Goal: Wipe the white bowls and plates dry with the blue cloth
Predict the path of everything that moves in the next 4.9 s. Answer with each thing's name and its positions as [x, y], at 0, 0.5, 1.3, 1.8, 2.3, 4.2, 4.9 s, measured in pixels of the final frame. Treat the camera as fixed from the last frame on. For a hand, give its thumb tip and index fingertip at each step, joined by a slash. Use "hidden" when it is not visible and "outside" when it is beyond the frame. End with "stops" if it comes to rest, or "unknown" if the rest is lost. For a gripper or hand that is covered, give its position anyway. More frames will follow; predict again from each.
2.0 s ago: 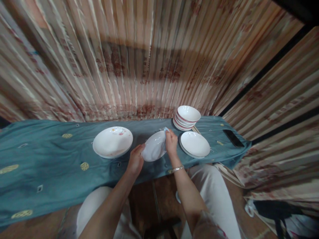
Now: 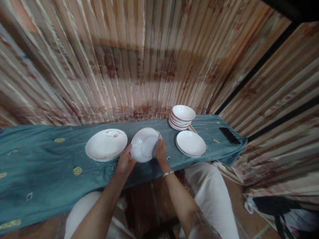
blue cloth: [159, 138] [158, 134] [135, 136] [152, 129] [159, 137] [132, 138] [152, 131]
right hand: [160, 139]/[157, 136] [161, 132]/[155, 133] [135, 141]/[133, 134] [153, 132]/[149, 127] [161, 136]/[155, 137] [132, 143]/[129, 135] [154, 131]/[149, 131]

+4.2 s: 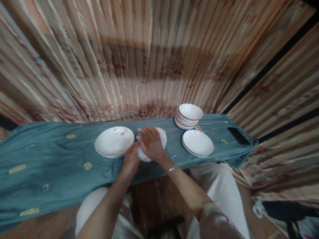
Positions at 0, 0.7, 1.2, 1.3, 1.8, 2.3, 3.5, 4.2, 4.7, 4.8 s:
blue cloth: [139, 135] [159, 130] [163, 139] [163, 141] [157, 147] [148, 145] [154, 155] [148, 137] [159, 135] [160, 138]
right hand: [139, 140]/[137, 133] [161, 129]/[155, 129] [165, 140]/[161, 136] [164, 142]/[162, 137] [154, 152]/[162, 143] [144, 154]/[149, 141] [154, 159]/[156, 147] [146, 143]/[148, 131] [159, 139]/[160, 132] [160, 140]/[161, 134]

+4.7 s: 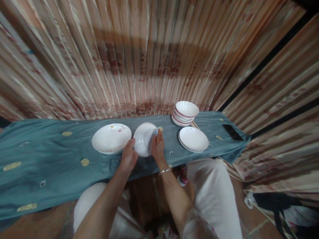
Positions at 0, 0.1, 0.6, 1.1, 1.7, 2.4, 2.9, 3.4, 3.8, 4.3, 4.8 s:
blue cloth: [156, 132] [157, 134] [151, 152] [144, 157] [141, 145] [155, 128] [156, 138] [150, 149] [143, 152] [139, 144] [144, 128]
right hand: [155, 135]/[156, 128] [156, 136]/[157, 131] [151, 151]/[156, 145] [145, 164]/[148, 151] [143, 155]/[140, 141] [155, 132]/[155, 125] [158, 137]/[156, 133] [146, 152]/[155, 145] [142, 160]/[147, 146] [141, 149]/[141, 136] [145, 133]/[144, 123]

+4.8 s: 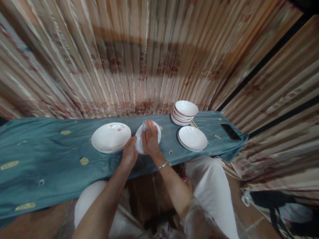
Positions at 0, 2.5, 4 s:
white plate: [148, 137] [169, 155] [197, 141]
blue cloth: [144, 127] [183, 178] [207, 162]
left hand: [139, 136]/[137, 139] [173, 167]/[172, 171] [185, 145]/[181, 141]
right hand: [145, 132]/[143, 122] [181, 156]/[176, 168] [205, 147]/[202, 153]

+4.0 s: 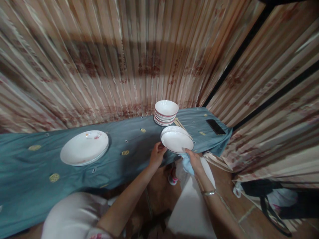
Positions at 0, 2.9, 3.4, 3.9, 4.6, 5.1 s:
blue cloth: [187, 163] [125, 162] [142, 144] [134, 150] [118, 156] [129, 140]
white plate with flower print: [85, 147] [98, 142] [130, 155] stops
right hand: [184, 148]/[183, 154] [119, 146]/[119, 140] [140, 142]/[143, 133] [139, 155]/[132, 152] [121, 162]/[112, 156] [132, 147]/[123, 140]

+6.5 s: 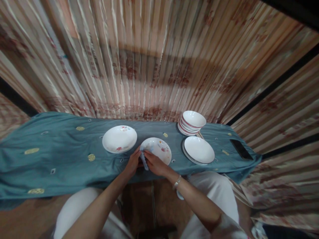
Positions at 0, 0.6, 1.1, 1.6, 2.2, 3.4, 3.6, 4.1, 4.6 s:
blue cloth: [144, 158] [148, 142] [163, 146] [154, 140] [141, 145] [163, 147] [160, 145] [146, 146] [144, 152]
left hand: [143, 151]/[144, 147] [143, 152]/[143, 146] [144, 152]/[143, 145] [143, 152]/[143, 145] [138, 148]/[145, 148] [144, 150]/[144, 145] [144, 150]/[144, 145] [143, 149]/[143, 145] [141, 146]/[145, 148]
right hand: [146, 161]/[139, 152] [150, 141]/[148, 142] [167, 146]/[167, 147] [154, 141]/[153, 141] [143, 151]/[140, 144] [164, 154]/[161, 153] [161, 152]/[156, 147] [148, 157]/[141, 154] [143, 161]/[136, 153]

